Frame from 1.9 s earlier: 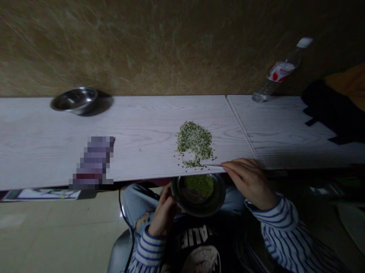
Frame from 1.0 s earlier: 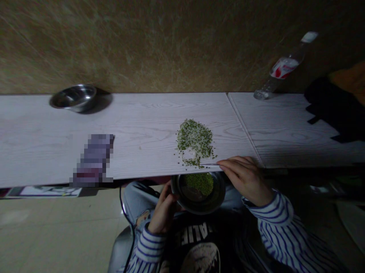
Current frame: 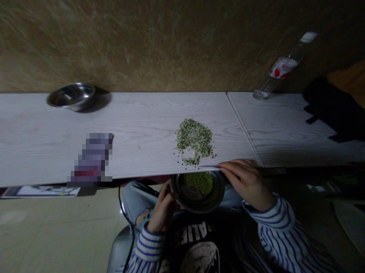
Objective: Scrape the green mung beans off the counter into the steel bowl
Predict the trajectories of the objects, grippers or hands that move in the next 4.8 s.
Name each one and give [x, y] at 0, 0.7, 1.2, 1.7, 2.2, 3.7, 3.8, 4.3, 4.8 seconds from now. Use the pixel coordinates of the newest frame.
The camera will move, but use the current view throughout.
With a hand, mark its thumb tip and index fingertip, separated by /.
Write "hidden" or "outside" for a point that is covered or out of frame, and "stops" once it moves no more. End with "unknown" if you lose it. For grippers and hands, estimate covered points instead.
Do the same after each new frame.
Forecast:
steel bowl with green mung beans: [197, 191] [196, 192] [194, 192] [190, 192] [188, 191] [179, 190] stops
translucent plastic scraper: [210, 167] [206, 167] [198, 170] [192, 168] [195, 160] [190, 158] [191, 156] [188, 156] [191, 153]
left hand: [178, 193]/[177, 179] [177, 193]/[176, 179] [175, 193]/[173, 179] [171, 193]/[170, 179] [168, 193]/[167, 180] [159, 193]/[159, 180] stops
right hand: [223, 169]/[217, 168] [219, 169]/[213, 167] [210, 172]/[203, 170] [204, 170]/[198, 168] [205, 162]/[200, 159] [198, 164]/[194, 159] [199, 162]/[196, 156] [196, 161]/[193, 155] [197, 157]/[193, 151]

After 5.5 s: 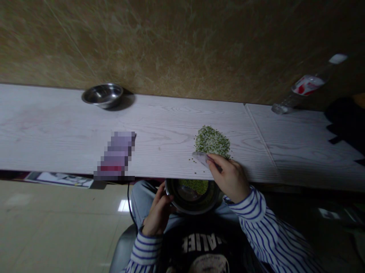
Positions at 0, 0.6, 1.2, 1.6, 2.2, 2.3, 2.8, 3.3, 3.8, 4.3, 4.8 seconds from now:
steel bowl with green mung beans: [192, 195] [189, 195] [192, 196] [197, 199] [203, 202] [205, 204] [206, 203] [207, 203] [208, 201] [209, 202] [196, 207]
translucent plastic scraper: [201, 158] [192, 160] [192, 174] [205, 171] [242, 164] [244, 165] [238, 168] [219, 167] [215, 152] [220, 153] [174, 160]
left hand: [172, 195]/[171, 181] [168, 196]/[167, 180] [172, 196]/[171, 181] [177, 200]/[176, 183] [186, 207]/[183, 186] [186, 205]/[183, 186] [187, 202]/[185, 186] [188, 200]/[185, 186] [189, 197]/[186, 184] [189, 200]/[187, 184] [181, 199]/[176, 185]
right hand: [211, 161]/[206, 157] [201, 162]/[195, 157] [202, 175]/[196, 172] [216, 173]/[210, 169] [254, 169]/[250, 164] [256, 169]/[251, 164] [250, 171]/[243, 167] [228, 165]/[221, 163] [223, 150]/[217, 148] [229, 155]/[224, 150] [180, 161]/[181, 159]

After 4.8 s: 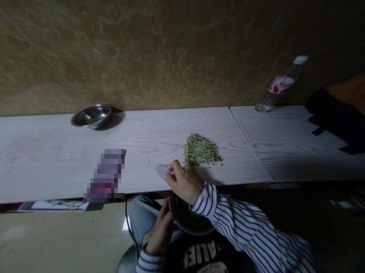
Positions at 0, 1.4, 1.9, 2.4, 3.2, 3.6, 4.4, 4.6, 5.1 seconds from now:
steel bowl with green mung beans: [193, 216] [201, 209] [201, 209] stops
translucent plastic scraper: [164, 171] [200, 156] [197, 166] [203, 169] [206, 172] [200, 178] [212, 175] [213, 178] [212, 178]
left hand: [176, 210]/[172, 195] [181, 211]/[179, 194] [182, 211]/[180, 195] stops
right hand: [170, 172]/[171, 169] [208, 157]/[207, 158] [206, 168]/[204, 168] [211, 173]/[208, 172] [215, 177]/[212, 177] [211, 181]/[208, 181] [221, 179]/[219, 179] stops

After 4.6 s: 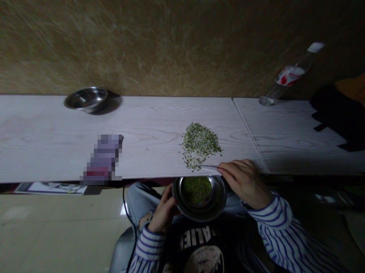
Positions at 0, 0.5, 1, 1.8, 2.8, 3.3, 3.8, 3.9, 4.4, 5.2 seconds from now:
translucent plastic scraper: [211, 168] [211, 168] [211, 168] [207, 164] [208, 169] [206, 170] [205, 172] [203, 170] [204, 164] [197, 160]
right hand: [220, 171]/[218, 171] [221, 170]/[218, 170] [222, 171]/[218, 171] [217, 167]/[214, 168] [218, 170]/[216, 170] [216, 171]/[214, 171] [215, 173]/[214, 173] [214, 172]/[212, 172] [214, 166]/[212, 165] [204, 163]/[202, 164]

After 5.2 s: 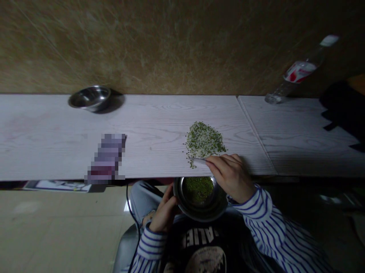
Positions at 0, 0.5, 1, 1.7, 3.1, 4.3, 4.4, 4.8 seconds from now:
steel bowl with green mung beans: [200, 198] [200, 197] [200, 197] [199, 197] [195, 197] [187, 197] stops
translucent plastic scraper: [201, 160] [201, 165] [204, 170] [204, 169] [197, 163] [185, 176] [194, 166] [196, 160]
left hand: [180, 197]/[179, 182] [179, 198]/[179, 182] [179, 198]/[178, 182] [178, 199]/[178, 182] [176, 197]/[175, 182] [167, 198]/[166, 181] stops
right hand: [208, 163]/[206, 164] [210, 170]/[208, 171] [215, 175]/[212, 176] [214, 174]/[212, 175] [206, 166]/[205, 166] [197, 179]/[194, 181] [204, 171]/[202, 172] [205, 163]/[204, 164]

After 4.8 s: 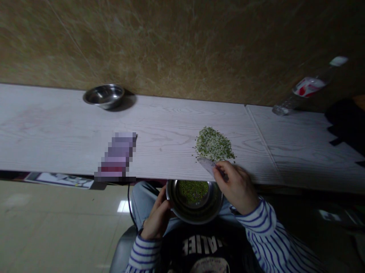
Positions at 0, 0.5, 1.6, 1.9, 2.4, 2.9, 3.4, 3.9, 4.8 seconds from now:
translucent plastic scraper: [207, 165] [207, 161] [202, 157] [204, 159] [206, 163] [204, 165] [206, 165] [201, 165] [203, 160]
right hand: [216, 169]/[214, 169] [216, 165]/[215, 165] [208, 160]/[207, 159] [211, 163]/[210, 161] [213, 167]/[212, 166] [214, 170]/[212, 170] [216, 170]/[215, 171] [211, 168]/[209, 169] [211, 164]/[210, 163]

